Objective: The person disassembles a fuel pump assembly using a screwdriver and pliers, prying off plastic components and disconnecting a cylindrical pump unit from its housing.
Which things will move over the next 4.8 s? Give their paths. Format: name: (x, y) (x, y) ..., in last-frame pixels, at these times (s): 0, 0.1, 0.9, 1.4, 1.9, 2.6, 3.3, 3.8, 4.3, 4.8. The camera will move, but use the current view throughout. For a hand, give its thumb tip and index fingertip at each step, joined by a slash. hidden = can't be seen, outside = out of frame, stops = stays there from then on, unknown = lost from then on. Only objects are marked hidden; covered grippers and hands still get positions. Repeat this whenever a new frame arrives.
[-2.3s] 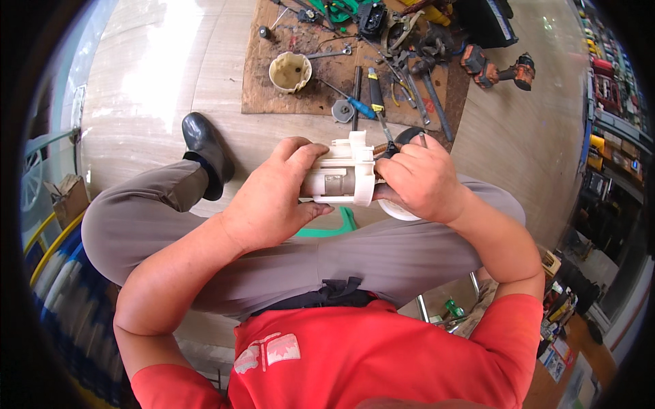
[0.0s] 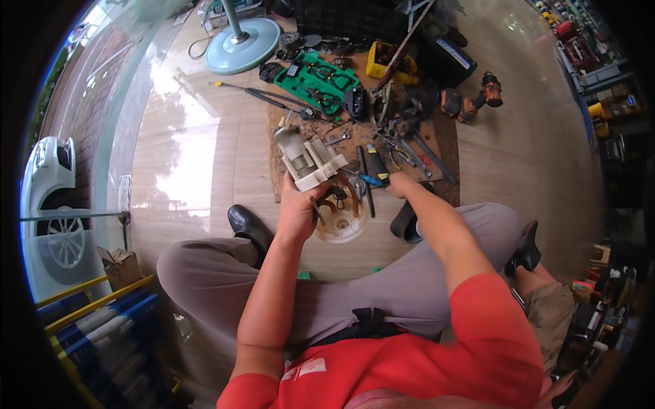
white plastic fuel pump assembly: (315, 169) (317, 168) (313, 168) (324, 169) (305, 167) (296, 165) (288, 158) (288, 161) (295, 165) (295, 163)
blue-handled screwdriver: (366, 178) (364, 176) (372, 128) (391, 143) (382, 185) (364, 178) (342, 185) (369, 172) (366, 175) (381, 133)
left hand: (324, 183)/(313, 161) (325, 182)/(315, 160) (290, 191)/(307, 171) (307, 186)/(313, 166) (292, 183)/(300, 181) (298, 181)/(290, 161) (286, 171)/(281, 160) (293, 175)/(280, 157) (298, 181)/(281, 160) (300, 178)/(282, 158)
right hand: (381, 188)/(388, 182) (372, 189)/(379, 182) (370, 136)/(375, 137) (420, 167)/(410, 137) (413, 201)/(396, 180) (388, 186)/(370, 175) (361, 197)/(350, 179) (391, 187)/(375, 174) (391, 183)/(375, 171) (378, 163)/(378, 149)

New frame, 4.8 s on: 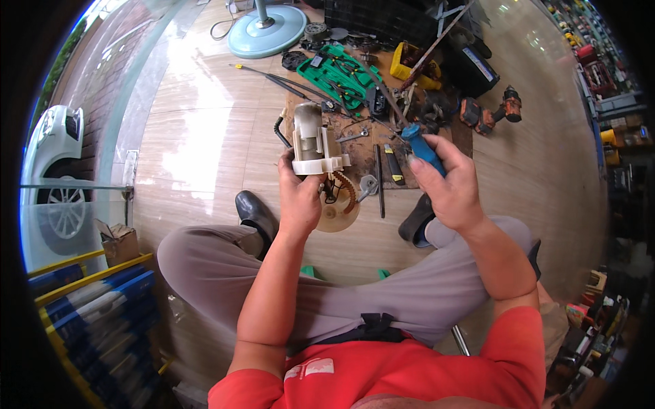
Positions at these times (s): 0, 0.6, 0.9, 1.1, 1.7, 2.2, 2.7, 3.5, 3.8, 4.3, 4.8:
white plastic fuel pump assembly: (315, 155) (314, 157) (318, 156) (319, 158) (304, 152) (310, 153) (354, 173) (353, 167) (353, 167) (343, 165) (319, 161)
blue-handled screwdriver: (410, 133) (394, 180) (397, 179) (395, 179) (374, 190) (387, 159) (397, 131) (402, 124) (405, 123) (397, 124) (386, 178)
left hand: (320, 171)/(302, 148) (321, 171)/(301, 148) (322, 171)/(303, 150) (323, 171)/(302, 149) (309, 167)/(290, 147) (316, 165)/(294, 145) (343, 197)/(338, 158) (356, 191)/(358, 175) (355, 190)/(355, 178) (341, 190)/(341, 174) (318, 186)/(315, 178)
right hand: (406, 164)/(406, 149) (414, 196)/(392, 171) (415, 193)/(392, 168) (413, 193)/(391, 169) (387, 207)/(373, 179) (384, 183)/(387, 158) (371, 148)/(372, 129) (373, 141)/(370, 116) (376, 140)/(372, 117) (382, 146)/(382, 116) (404, 190)/(389, 171)

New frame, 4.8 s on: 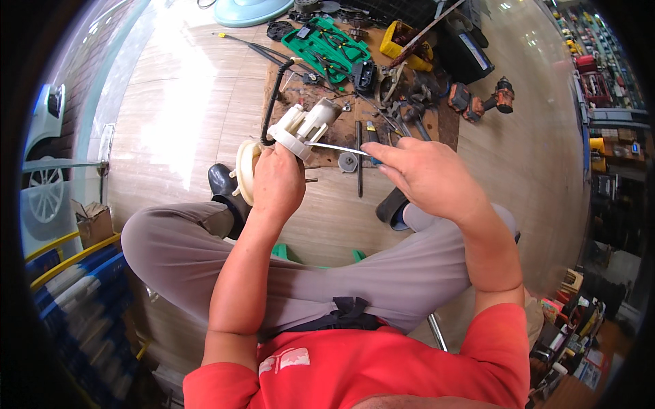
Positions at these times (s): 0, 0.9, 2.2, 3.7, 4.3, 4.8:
white plastic fuel pump assembly: (297, 133) (283, 123) (277, 121) (281, 127) (270, 121) (267, 125)
blue-handled screwdriver: (368, 154) (318, 137) (323, 142) (313, 136) (319, 138) (315, 144)
left hand: (294, 159)/(291, 151) (284, 143)/(274, 137) (289, 141)/(274, 138) (290, 133)/(282, 134) (278, 135)/(275, 134) (282, 132)/(283, 141)
right hand: (388, 168)/(373, 147) (349, 159)/(326, 136) (344, 163)/(333, 143) (333, 154)/(323, 137) (321, 148)/(320, 134) (321, 155)/(319, 138)

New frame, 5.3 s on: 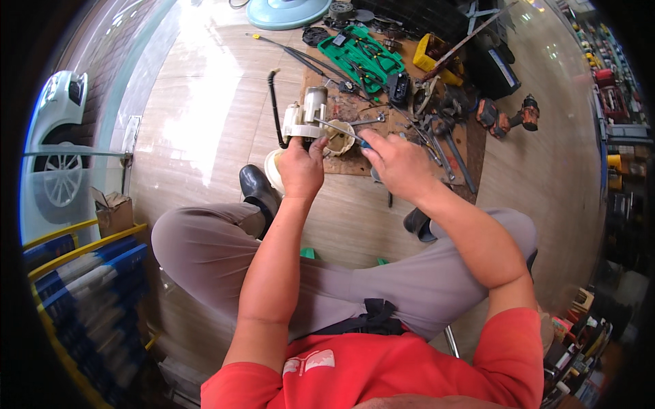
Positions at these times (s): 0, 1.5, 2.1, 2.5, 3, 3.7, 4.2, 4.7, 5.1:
white plastic fuel pump assembly: (305, 123) (322, 136) (345, 165) (364, 167) (357, 152) (322, 136) (325, 144) (337, 139) (340, 138)
blue-handled screwdriver: (361, 142) (368, 143) (401, 159) (425, 158) (380, 110) (301, 81) (293, 95) (304, 92) (337, 95)
left hand: (324, 137)/(311, 140) (319, 144)/(317, 151) (344, 169)/(337, 178) (357, 165)/(356, 180) (337, 152)/(347, 166) (294, 136)/(323, 146) (296, 144)/(324, 154) (308, 140)/(336, 157) (313, 143)/(331, 157)
right hand: (367, 153)/(364, 135) (387, 163)/(382, 154) (407, 170)/(403, 161) (431, 157)/(430, 134) (467, 117)/(465, 97) (406, 174)/(411, 171) (416, 170)/(420, 171) (381, 134)/(384, 130) (358, 141)/(358, 97)

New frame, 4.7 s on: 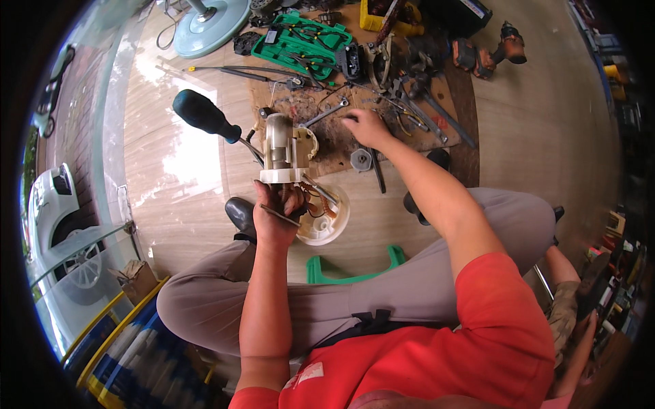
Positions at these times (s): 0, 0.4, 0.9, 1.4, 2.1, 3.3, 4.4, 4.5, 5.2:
white plastic fuel pump assembly: (283, 164) (286, 161) (293, 164) (308, 171) (314, 185) (321, 197) (295, 182) (292, 185) (280, 192)
blue-handled screwdriver: (229, 132) (266, 117) (297, 108) (300, 109) (295, 125) (224, 163) (195, 185) (192, 191) (175, 219)
yellow-handled pliers: (408, 120) (408, 120) (408, 120) (408, 120) (408, 120) (408, 120) (401, 117) (399, 115) (342, 210)
left hand: (254, 177)/(288, 183) (261, 177)/(286, 182) (273, 175)/(296, 186) (285, 179)/(310, 189) (286, 190)/(308, 201) (279, 202)/(315, 218) (258, 199)/(292, 201) (255, 203)/(289, 204) (242, 211)/(281, 214)
right hand: (346, 122)/(349, 115) (300, 162)/(290, 107) (313, 166)/(292, 118) (330, 168)/(310, 134) (333, 184)/(305, 143) (418, 132)/(424, 121) (402, 119)/(402, 116) (400, 114)/(396, 111) (367, 229)/(365, 205)

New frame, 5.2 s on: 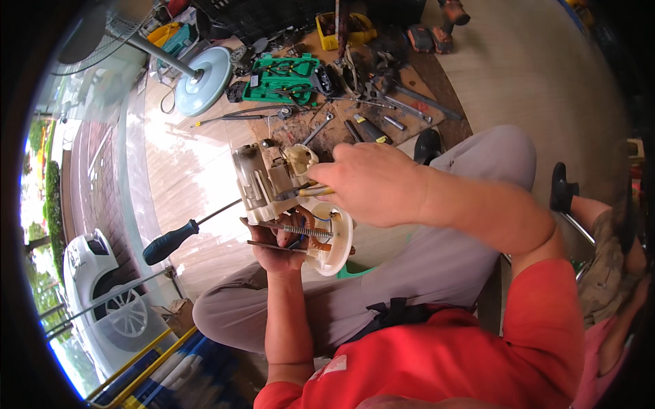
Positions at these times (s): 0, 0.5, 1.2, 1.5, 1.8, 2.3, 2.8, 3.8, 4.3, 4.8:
white plastic fuel pump assembly: (268, 194) (267, 196) (266, 189) (278, 187) (287, 185) (281, 180) (275, 185) stops
blue-handled screwdriver: (190, 227) (190, 232) (206, 206) (214, 196) (222, 194) (214, 207) (205, 218) (202, 227) (237, 232) (237, 219)
yellow-handled pliers: (310, 190) (306, 194) (301, 192) (307, 192) (316, 184) (310, 179) (303, 185) (316, 178) (310, 189) (298, 190)
left hand: (243, 217)/(271, 210) (237, 218)/(269, 195) (241, 212)/(275, 191) (251, 207)/(285, 198) (261, 202)/(292, 193) (257, 204)/(282, 195) (260, 209)/(291, 203) (259, 214)/(288, 208) (289, 203)/(288, 198) (283, 200)/(277, 195)
right hand: (332, 199)/(328, 182) (322, 207)/(336, 191) (307, 201)/(320, 199) (309, 198)/(322, 195) (318, 192)/(331, 188) (318, 190)/(321, 173) (310, 193)/(317, 184) (323, 189)/(327, 175) (316, 196)/(325, 188) (304, 203)/(309, 186)

